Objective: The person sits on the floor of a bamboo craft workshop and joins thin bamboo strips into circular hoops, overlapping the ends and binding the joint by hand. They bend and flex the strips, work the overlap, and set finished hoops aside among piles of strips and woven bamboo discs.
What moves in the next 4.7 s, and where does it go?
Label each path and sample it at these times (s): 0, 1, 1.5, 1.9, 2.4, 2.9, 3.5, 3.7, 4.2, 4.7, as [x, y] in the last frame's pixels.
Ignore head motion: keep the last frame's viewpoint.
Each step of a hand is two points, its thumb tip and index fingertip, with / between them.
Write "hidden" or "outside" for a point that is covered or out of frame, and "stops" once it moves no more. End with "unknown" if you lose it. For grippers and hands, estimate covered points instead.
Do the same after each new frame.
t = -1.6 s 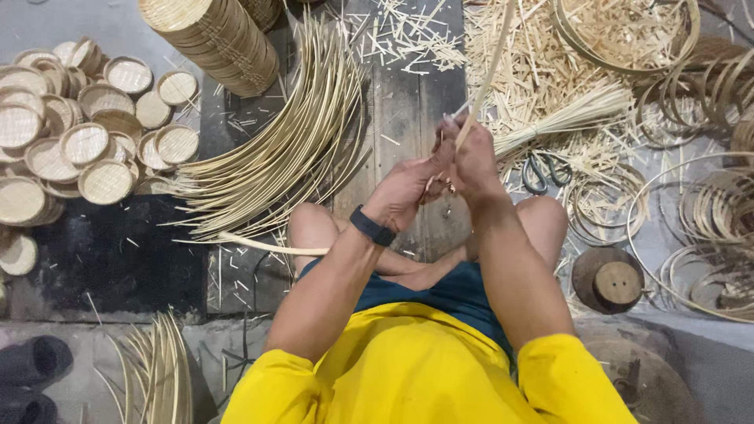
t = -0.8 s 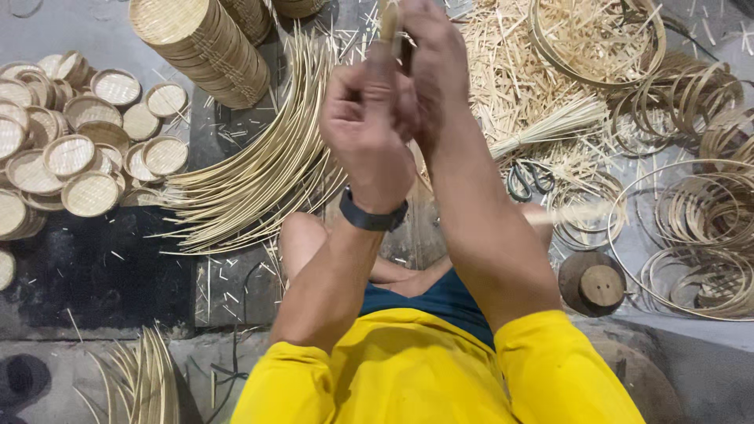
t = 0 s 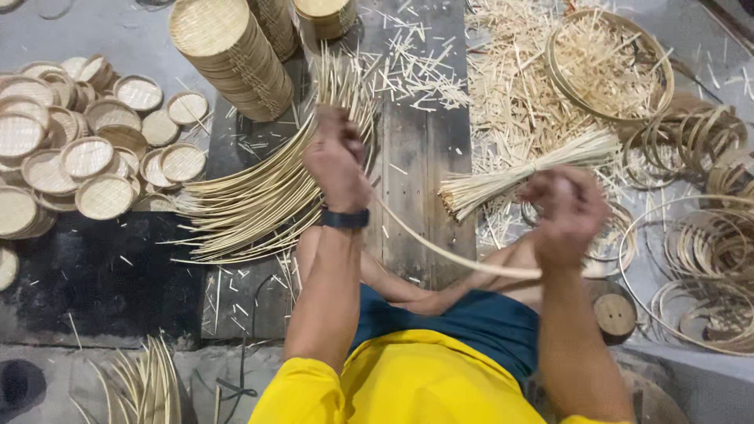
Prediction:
long bamboo hoop strip: [442, 253] [342, 203] [374, 231] [397, 251] [423, 273] [425, 283] [409, 280] [411, 278] [441, 165] [435, 162]
thin bamboo binding strip: [468, 160] [689, 170] hidden hidden hidden [437, 255] [431, 290] [434, 293] [449, 196] [440, 233]
left hand: [322, 109]/[348, 116] [457, 192]/[457, 181] [411, 281]/[409, 267] [185, 189]/[160, 182] [265, 104]/[281, 109] [418, 189]/[416, 205] [423, 239]/[424, 251] [426, 242]/[424, 253] [404, 220]/[413, 218] [395, 223]/[405, 222]
right hand: [554, 181]/[546, 178] [735, 139]/[669, 122] unknown

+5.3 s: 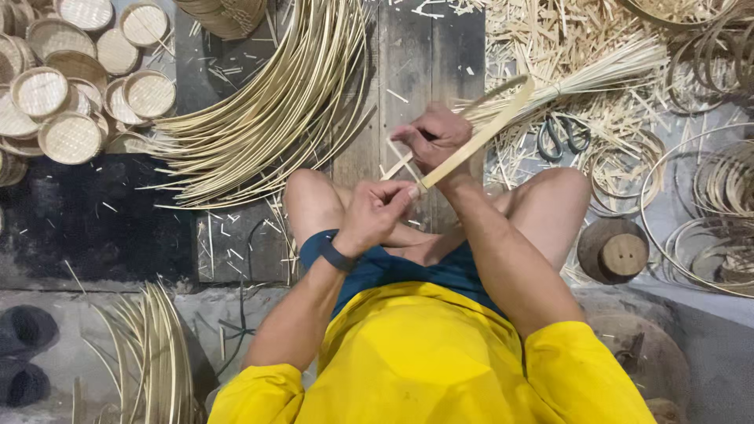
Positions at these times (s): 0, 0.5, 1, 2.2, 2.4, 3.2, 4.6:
long bamboo hoop strip: [481, 138] [487, 105] [487, 152] [540, 163] [527, 143] [544, 156] [437, 60]
thin bamboo binding strip: [403, 163] [384, 112] [424, 167] [453, 202] [437, 174] [459, 197] [396, 143]
left hand: [415, 193]/[422, 193] [427, 180]/[431, 191] [414, 189]/[421, 193] [439, 210]/[448, 208] [434, 195]/[441, 182] [442, 211]/[450, 202] [393, 162]/[395, 136]
right hand: [396, 135]/[409, 138] [420, 159]/[426, 143] [484, 155]/[459, 161] [438, 123]/[443, 141] [411, 112]/[406, 135] [412, 145]/[413, 159] [407, 178]/[404, 170]

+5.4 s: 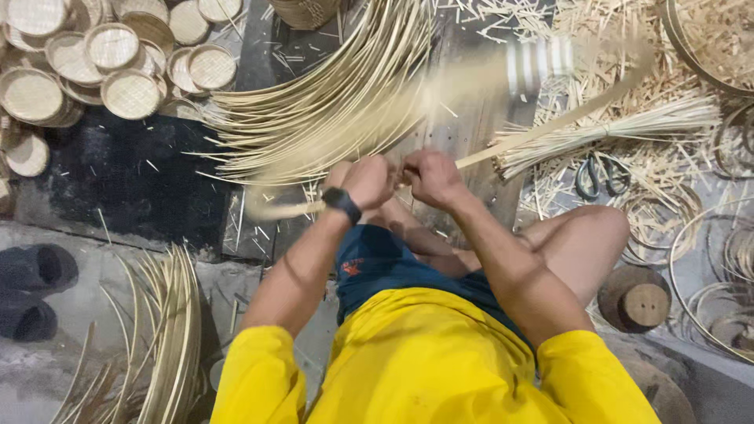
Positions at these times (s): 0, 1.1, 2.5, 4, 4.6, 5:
long bamboo hoop strip: [465, 161] [283, 104] [431, 63] [529, 56] [488, 325] [500, 332]
left hand: [396, 174]/[396, 175] [454, 151]/[463, 143] [463, 178]/[470, 196] [437, 136]/[441, 144] [445, 107]/[443, 175] [436, 105]/[458, 170]
right hand: [406, 170]/[404, 172] [464, 167]/[470, 165] [477, 192]/[475, 186] [505, 106]/[507, 107] [460, 173]/[491, 151] [462, 163]/[488, 146]

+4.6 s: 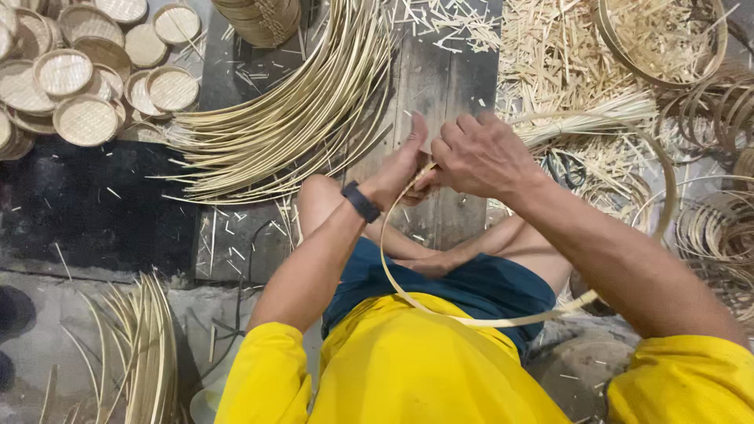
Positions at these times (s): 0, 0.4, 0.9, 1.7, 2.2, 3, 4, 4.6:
long bamboo hoop strip: [471, 322] [482, 327] [479, 328] [439, 242] [483, 313] [467, 318] [435, 290] [427, 239]
left hand: [410, 113]/[414, 180] [402, 112]/[429, 173] [401, 140]/[405, 169] [322, 118]/[342, 141] [450, 145]/[463, 161] [414, 130]/[420, 158] [347, 87]/[342, 113] [325, 101]/[346, 119]
right hand: [431, 176]/[457, 153] [431, 166]/[454, 148] [457, 126]/[503, 138] [623, 110]/[604, 105] [492, 138]/[543, 117] [456, 143]/[491, 125] [579, 124]/[550, 140] [584, 148]/[551, 141]

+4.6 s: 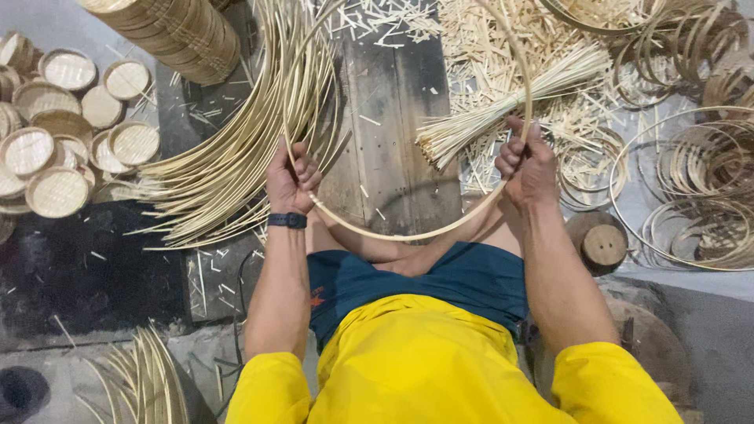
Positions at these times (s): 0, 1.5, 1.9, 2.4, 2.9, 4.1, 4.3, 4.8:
long bamboo hoop strip: [406, 238] [573, 26] stops
flat bamboo strip: hidden hidden [283, 108] [416, 94] [494, 76] [463, 109] [463, 109] [454, 102]
flat bamboo strip: hidden hidden [270, 122] [347, 104] [377, 96] [392, 107] stops
flat bamboo strip: hidden hidden hidden hidden hidden hidden [297, 129] [330, 113]
left hand: [274, 126]/[299, 139] [245, 172]/[241, 172] [262, 187]/[263, 180] [355, 189]/[357, 176] [370, 160]/[376, 165] [275, 175]/[273, 172] [290, 177]/[288, 175] [338, 151]/[334, 132]
right hand: [537, 116]/[505, 116] [521, 168]/[515, 172] [506, 176]/[504, 178] [424, 193]/[425, 187] [486, 169]/[472, 186] [495, 209]/[485, 221] [496, 206]/[487, 220] [446, 193]/[438, 188]

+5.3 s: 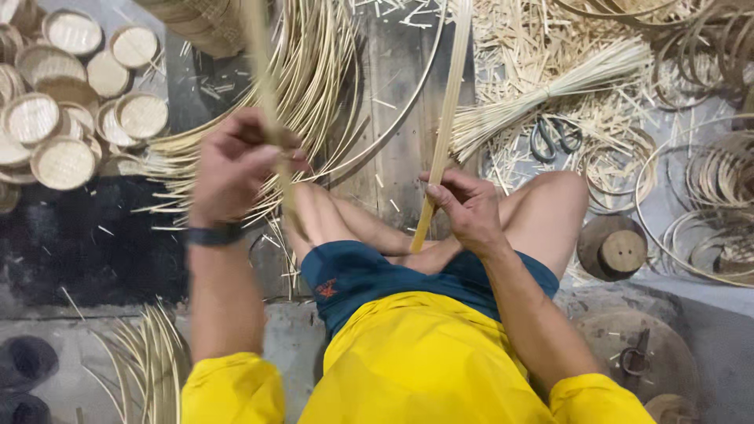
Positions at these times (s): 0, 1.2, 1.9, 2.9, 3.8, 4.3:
flat bamboo strip: [449, 112] [593, 99] [565, 107] [485, 96] [426, 90] [451, 93]
flat bamboo strip: [266, 88] [445, 167] [446, 182] [403, 165] [349, 179] [377, 182]
left hand: [278, 143]/[279, 116] [435, 169]/[440, 162] [445, 188]/[454, 177] [401, 174]/[408, 171] [348, 187]/[357, 189] [376, 190]/[380, 193]
right hand: [429, 188]/[424, 177] [539, 129]/[535, 122] [526, 130]/[524, 121] [529, 94]/[520, 99] [453, 155]/[452, 149] [401, 178]/[402, 178]

